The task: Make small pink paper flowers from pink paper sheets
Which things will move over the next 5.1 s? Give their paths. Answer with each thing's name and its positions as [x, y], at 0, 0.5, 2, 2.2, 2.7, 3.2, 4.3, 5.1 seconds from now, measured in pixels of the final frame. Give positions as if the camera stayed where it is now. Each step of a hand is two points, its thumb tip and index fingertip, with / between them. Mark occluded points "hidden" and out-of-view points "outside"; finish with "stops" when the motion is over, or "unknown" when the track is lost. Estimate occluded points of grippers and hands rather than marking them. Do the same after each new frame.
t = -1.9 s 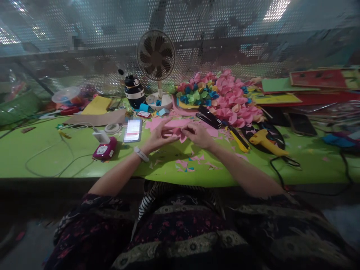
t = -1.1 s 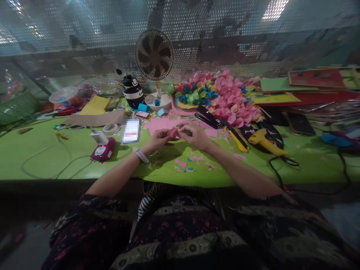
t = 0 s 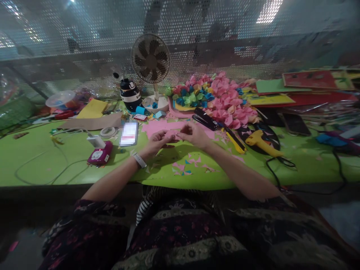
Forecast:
small folded pink paper flower: [174, 137] [174, 137] [176, 139] [176, 139] [177, 140] [176, 138] [177, 147] [174, 141]
left hand: [174, 136]/[174, 135] [173, 136]/[172, 139] [173, 138]/[172, 140] [173, 138]/[172, 140] [173, 140]/[172, 140] [173, 138]/[170, 139] [174, 145]/[172, 147] [171, 141]/[170, 145]
right hand: [176, 136]/[181, 132] [175, 135]/[181, 137] [175, 140]/[179, 141] [175, 140]/[179, 142] [175, 140]/[179, 142] [173, 138]/[178, 141] [176, 148]/[181, 149] [205, 122]/[207, 116]

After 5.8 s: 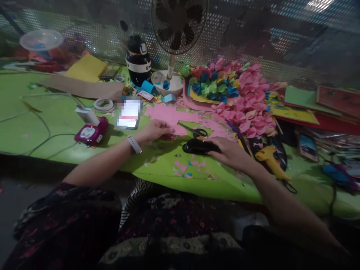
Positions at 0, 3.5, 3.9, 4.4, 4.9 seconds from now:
black stapler: [202, 147] [197, 150] [194, 150] [192, 149] [198, 152]
left hand: [176, 132]/[174, 133] [205, 125]/[200, 123] unknown

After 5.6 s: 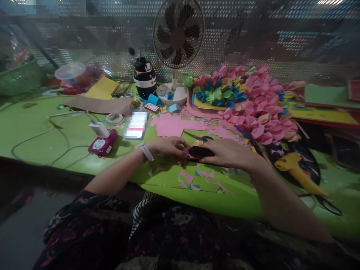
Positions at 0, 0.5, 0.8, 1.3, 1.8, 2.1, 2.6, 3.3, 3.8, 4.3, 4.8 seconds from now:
small folded pink paper flower: [186, 152] [191, 149] [192, 154] [191, 142] [193, 140] [193, 140] [192, 140] [193, 136] [193, 136] [193, 138] [192, 140]
black stapler: [205, 154] [214, 149] [216, 127] [215, 124] [222, 129] stops
left hand: [189, 158]/[189, 152] [188, 152]/[189, 150] [190, 153]/[189, 154] [191, 143]/[189, 144] [190, 138]/[187, 137] [190, 138]/[187, 137] [191, 139]/[187, 138] [190, 135]/[188, 134] [191, 136]/[188, 135] [191, 137]/[189, 136] [191, 140]/[189, 139]
right hand: [201, 160]/[199, 155] [206, 153]/[206, 149] [212, 129]/[212, 122] [205, 131]/[202, 126] [196, 143]/[189, 139] [195, 143]/[190, 141] [194, 143]/[190, 144] [194, 144]/[187, 140] [195, 139]/[189, 140] [194, 141]/[191, 143] [195, 144]/[196, 147]

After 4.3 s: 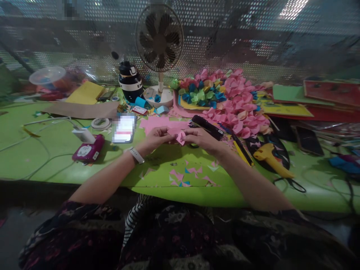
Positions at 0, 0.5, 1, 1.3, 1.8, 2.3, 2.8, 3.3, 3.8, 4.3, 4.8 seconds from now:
left hand: [178, 136]/[176, 135] [179, 139]/[177, 139] [179, 144]/[179, 139] [181, 145]/[176, 141] [178, 142]/[175, 137] [172, 133]/[175, 126] [173, 134]/[178, 129] stops
right hand: [181, 140]/[179, 142] [183, 143]/[183, 146] [182, 141]/[180, 140] [180, 143]/[179, 142] [179, 139]/[178, 136] [175, 140]/[178, 138] [180, 134]/[180, 133] stops

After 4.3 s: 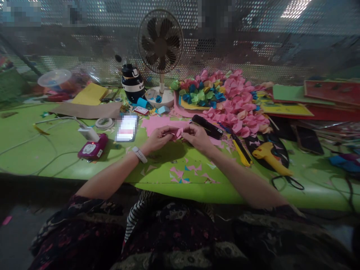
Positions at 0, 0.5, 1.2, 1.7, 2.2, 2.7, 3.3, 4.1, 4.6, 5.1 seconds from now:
small folded pink paper flower: [179, 133] [179, 133] [179, 131] [178, 133] [179, 131] [176, 129] [177, 129] [176, 127] [178, 128] [179, 132]
left hand: [173, 135]/[179, 131] [174, 135]/[179, 130] [175, 134]/[178, 127] [175, 133]/[176, 127] [175, 133]/[179, 126] [175, 131]/[174, 123] [174, 131]/[174, 125] [172, 126]/[172, 125] [174, 128]/[174, 126] [176, 133]/[176, 130]
right hand: [180, 135]/[182, 134] [181, 135]/[182, 134] [179, 134]/[182, 133] [183, 134]/[180, 130] [182, 131]/[180, 130] [181, 132]/[176, 129] [182, 131]/[176, 126] [187, 124]/[185, 115] [185, 125]/[182, 122] [182, 133]/[177, 130]

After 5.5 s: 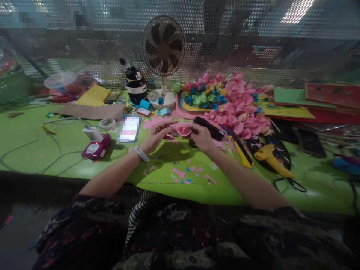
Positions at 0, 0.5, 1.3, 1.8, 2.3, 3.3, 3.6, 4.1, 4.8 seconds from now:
left hand: [173, 128]/[176, 123] [173, 130]/[175, 126] [172, 136]/[179, 135] [174, 138]/[178, 138] [177, 138]/[176, 139] unknown
right hand: [184, 132]/[181, 130] [184, 132]/[180, 132] [185, 136]/[177, 134] [185, 136]/[180, 137] [183, 138]/[178, 138] [181, 136]/[175, 138] [182, 137]/[177, 139] [183, 136]/[178, 131] [182, 137]/[182, 132]

